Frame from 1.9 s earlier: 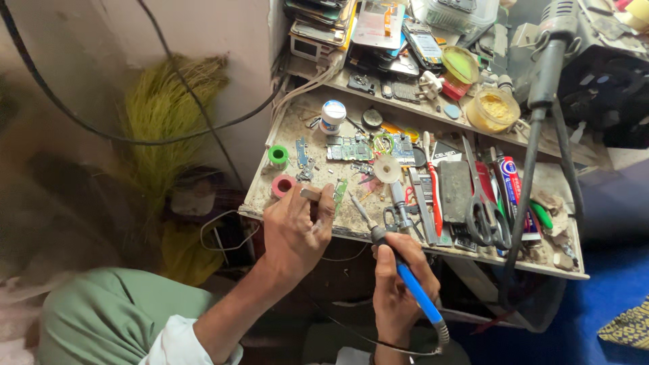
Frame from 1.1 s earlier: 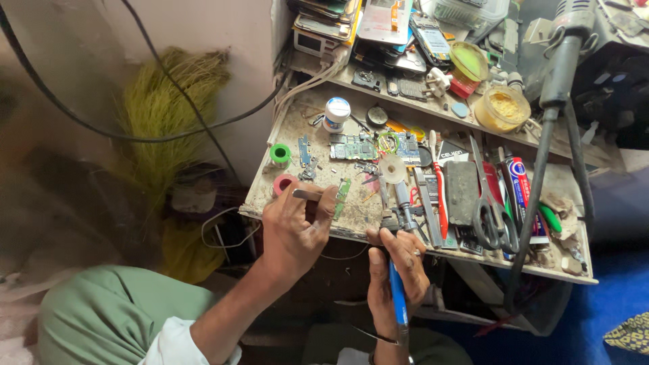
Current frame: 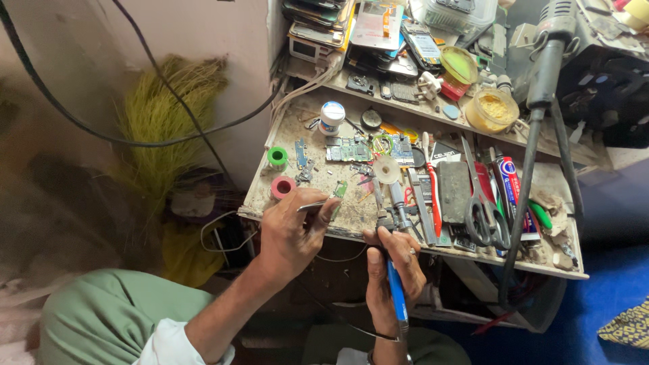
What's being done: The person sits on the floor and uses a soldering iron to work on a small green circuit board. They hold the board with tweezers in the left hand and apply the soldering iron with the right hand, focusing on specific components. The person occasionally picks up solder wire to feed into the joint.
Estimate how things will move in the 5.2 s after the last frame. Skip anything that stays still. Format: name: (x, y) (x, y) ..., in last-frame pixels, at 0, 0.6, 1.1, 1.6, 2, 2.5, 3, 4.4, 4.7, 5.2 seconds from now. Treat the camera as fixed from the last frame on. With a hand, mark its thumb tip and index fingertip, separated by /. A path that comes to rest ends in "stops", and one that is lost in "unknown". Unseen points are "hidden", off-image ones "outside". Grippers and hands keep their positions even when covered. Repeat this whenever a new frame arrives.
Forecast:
left hand: (338, 202)/(324, 199) (329, 197)/(322, 199) stops
right hand: (369, 248)/(382, 229) (381, 257)/(394, 229) (382, 250)/(384, 231) (383, 243)/(381, 227) (379, 242)/(379, 227) (380, 240)/(379, 225) stops

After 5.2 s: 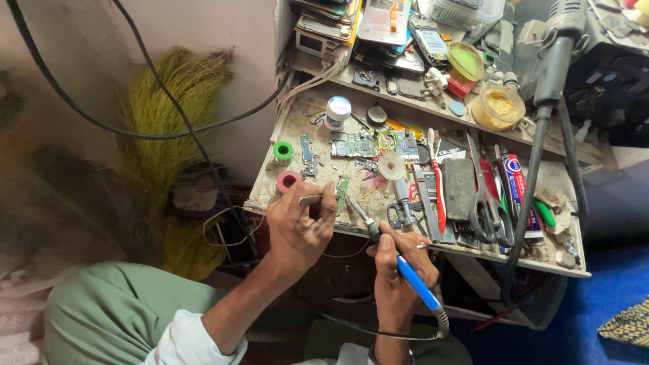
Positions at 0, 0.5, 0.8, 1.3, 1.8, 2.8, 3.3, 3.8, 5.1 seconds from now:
blue-handled soldering iron: (400, 262) (400, 261) (400, 261) (401, 261) (407, 259) (381, 261) stops
metal tweezers: (315, 200) (316, 199) (316, 200) (314, 202) (262, 171) (283, 193) stops
left hand: (333, 187)/(324, 199) (334, 188)/(324, 198) (333, 187)/(322, 198) (333, 190)/(322, 201) (280, 161)/(277, 172) (300, 180)/(292, 185) stops
right hand: (386, 235)/(384, 221) (386, 233)/(384, 220) (387, 234)/(383, 220) (387, 234)/(384, 220) (384, 233)/(396, 217) (360, 240)/(365, 226) stops

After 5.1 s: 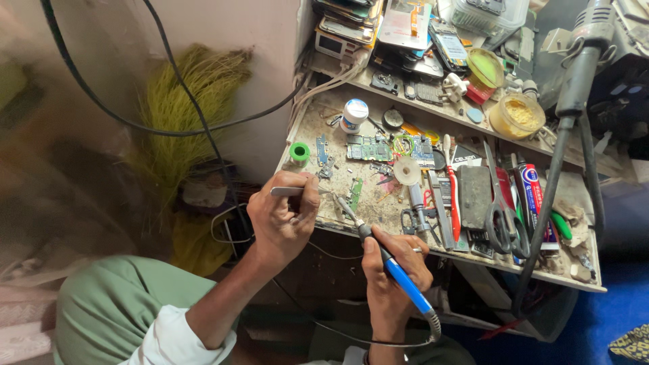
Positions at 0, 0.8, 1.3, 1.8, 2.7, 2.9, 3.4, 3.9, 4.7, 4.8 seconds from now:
blue-handled soldering iron: (389, 264) (388, 263) (387, 264) (388, 263) (387, 262) (386, 262) (392, 265) (427, 273) (410, 272) (409, 271)
metal tweezers: (298, 192) (298, 192) (298, 192) (299, 191) (300, 191) (300, 191) (300, 191) (303, 195) (322, 194) (323, 193)
left hand: (315, 181)/(307, 187) (316, 180)/(307, 187) (315, 180)/(307, 187) (316, 182)/(307, 187) (317, 180)/(307, 188) (318, 182)/(308, 188) (318, 185)/(309, 189) (323, 185)/(314, 185) (340, 192)/(332, 195) (341, 189)/(333, 193)
right hand: (368, 241)/(377, 228) (366, 241)/(375, 226) (367, 243)/(374, 228) (367, 241)/(376, 228) (365, 239)/(374, 226) (364, 240)/(373, 225) (371, 242)/(378, 227) (421, 246)/(412, 236) (393, 244)/(398, 235) (391, 244)/(397, 234)

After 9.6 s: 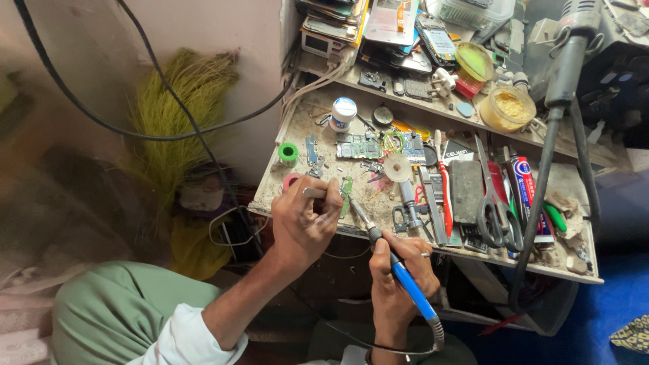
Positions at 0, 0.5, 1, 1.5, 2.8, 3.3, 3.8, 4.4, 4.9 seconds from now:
blue-handled soldering iron: (398, 268) (400, 267) (402, 270) (403, 269) (434, 286) (415, 258) (405, 266) stops
metal tweezers: (321, 193) (321, 194) (319, 195) (318, 195) (351, 177) (295, 197) (307, 207) stops
left hand: (338, 186)/(328, 195) (339, 185)/(327, 195) (337, 186)/(327, 194) (336, 188)/(327, 195) (334, 176)/(347, 173) (301, 181)/(321, 177) (323, 210)/(317, 196) stops
right hand: (380, 241)/(387, 231) (383, 240)/(389, 232) (385, 242)/(391, 234) (387, 241)/(392, 235) (426, 270)/(435, 247) (394, 236)/(408, 220) (383, 241)/(399, 226) stops

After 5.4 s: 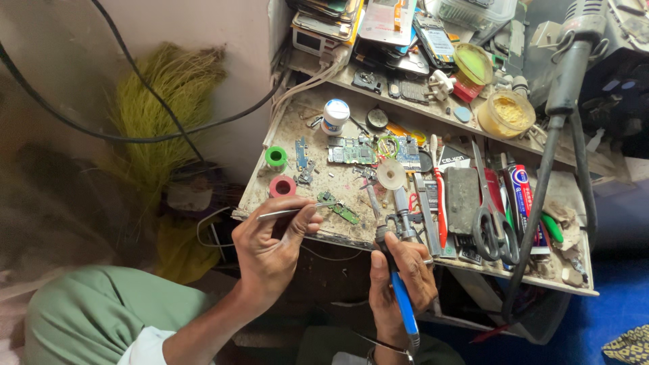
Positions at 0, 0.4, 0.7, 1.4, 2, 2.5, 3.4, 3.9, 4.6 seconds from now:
blue-handled soldering iron: (393, 273) (394, 273) (394, 273) (394, 273) (395, 273) (395, 270) (398, 271) (413, 278) (416, 294)
metal tweezers: (296, 211) (294, 207) (293, 207) (297, 211) (289, 214) (293, 226) (302, 203) (302, 203) (310, 210)
right hand: (374, 250)/(390, 234) (374, 250)/(390, 233) (374, 250)/(389, 234) (375, 248)/(390, 232) (374, 246)/(388, 229) (374, 246)/(390, 230) (378, 248)/(393, 230) (389, 256)/(401, 240) (387, 270)/(394, 256)

